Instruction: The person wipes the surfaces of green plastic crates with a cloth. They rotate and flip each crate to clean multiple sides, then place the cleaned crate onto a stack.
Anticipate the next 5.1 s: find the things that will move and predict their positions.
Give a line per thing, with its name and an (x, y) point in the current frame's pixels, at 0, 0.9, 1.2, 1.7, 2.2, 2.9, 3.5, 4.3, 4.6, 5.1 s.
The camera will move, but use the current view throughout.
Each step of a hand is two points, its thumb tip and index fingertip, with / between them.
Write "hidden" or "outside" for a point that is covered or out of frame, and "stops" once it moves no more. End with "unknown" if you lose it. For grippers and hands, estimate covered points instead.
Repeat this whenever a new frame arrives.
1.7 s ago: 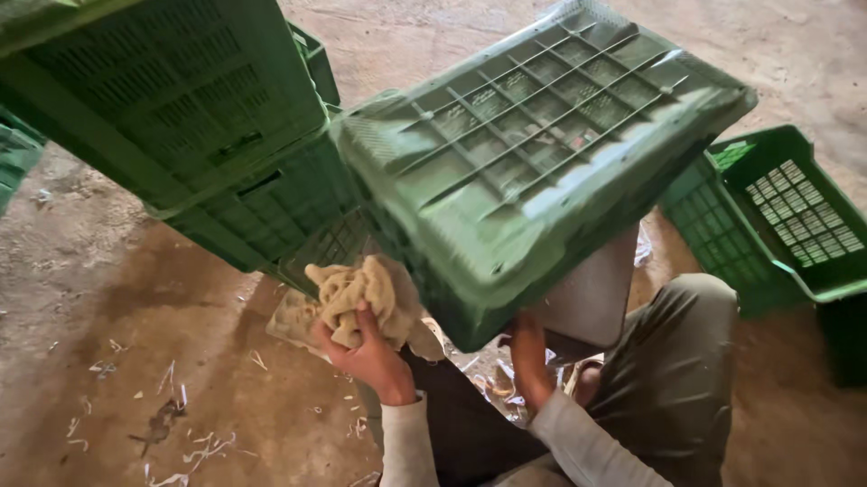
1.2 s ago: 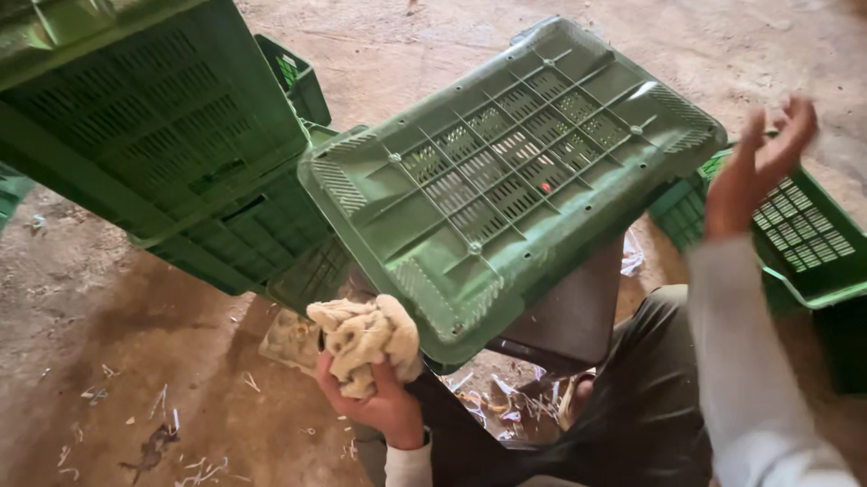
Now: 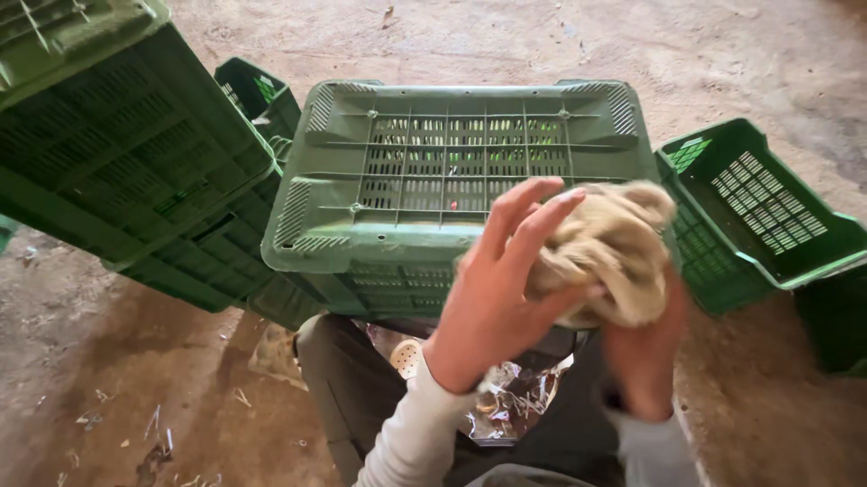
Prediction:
green plastic crate: (458, 187) (453, 189) (459, 185) (457, 181) (455, 180) (460, 185) (462, 186) (461, 189) (476, 187) (466, 187)
beige cloth: (603, 254) (597, 182) (597, 114) (586, 123) (592, 208) (593, 99) (572, 95) (554, 172) (402, 173) (613, 197)
left hand: (582, 281)/(559, 195) (469, 219)/(442, 167) (470, 219)/(441, 165) (470, 217)/(439, 164) (461, 210)/(436, 164) (461, 212)/(435, 168) (463, 209)/(434, 171) (276, 176)/(267, 173) (302, 183)/(282, 181) (288, 194)/(281, 194)
right hand: (609, 278)/(662, 228) (606, 154)/(615, 117) (611, 88)/(617, 57) (595, 97)/(604, 74) (609, 215)/(620, 191) (603, 101)/(622, 80) (569, 122)/(575, 103) (546, 210)/(559, 176) (399, 223)/(378, 204) (606, 238)/(618, 217)

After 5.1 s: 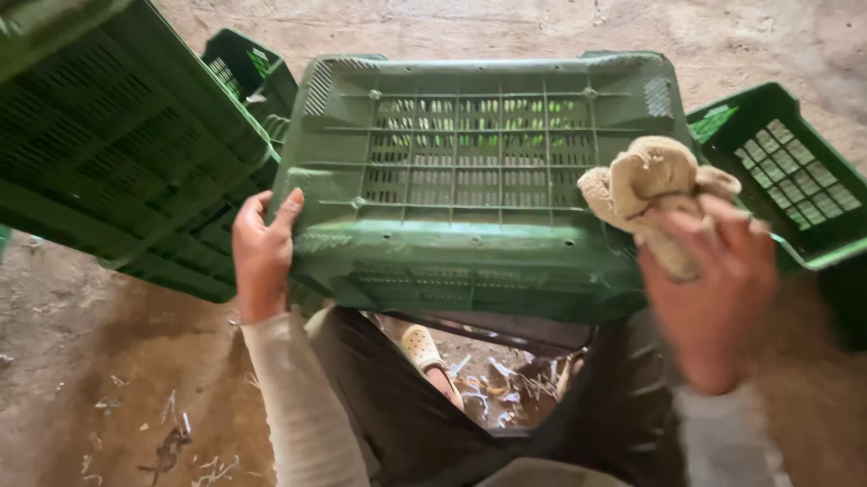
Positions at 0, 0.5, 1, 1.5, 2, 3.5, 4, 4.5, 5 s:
beige cloth: (653, 192) (284, 199) (573, 130) (229, 211) (279, 56) (413, 156) (564, 157) (422, 152) (616, 123)
left hand: (297, 191)/(290, 190) (268, 221)/(279, 203) (264, 221)/(283, 229) (242, 250)/(262, 214) (245, 250)/(293, 230) (338, 181)/(295, 157) (322, 177)/(292, 158) (313, 178)/(290, 161) (311, 180)/(291, 162)
right hand: (643, 237)/(659, 215) (287, 254)/(263, 239) (565, 160)/(583, 133) (238, 248)/(212, 231) (282, 65)/(274, 35) (407, 203)/(397, 191) (571, 200)/(576, 168) (422, 194)/(406, 185) (622, 161)/(622, 137)

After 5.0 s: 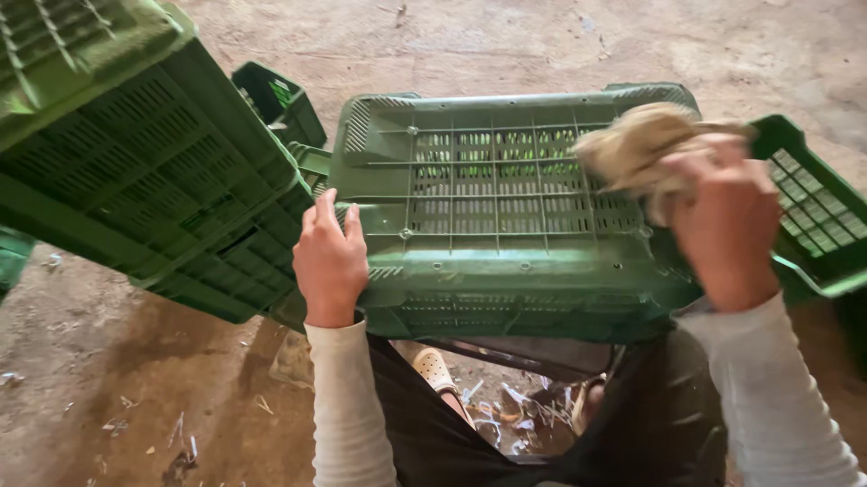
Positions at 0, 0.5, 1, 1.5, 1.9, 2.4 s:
green plastic crate: (522, 206) (525, 207) (508, 210) (502, 213) (524, 211) (525, 209)
beige cloth: (650, 152) (447, 156) (550, 158) (584, 84) (439, 147) (664, 97)
right hand: (657, 188)/(658, 165) (425, 203)/(408, 194) (572, 182)/(568, 163) (570, 121)/(564, 108) (466, 186)/(440, 172) (661, 125)/(684, 86)

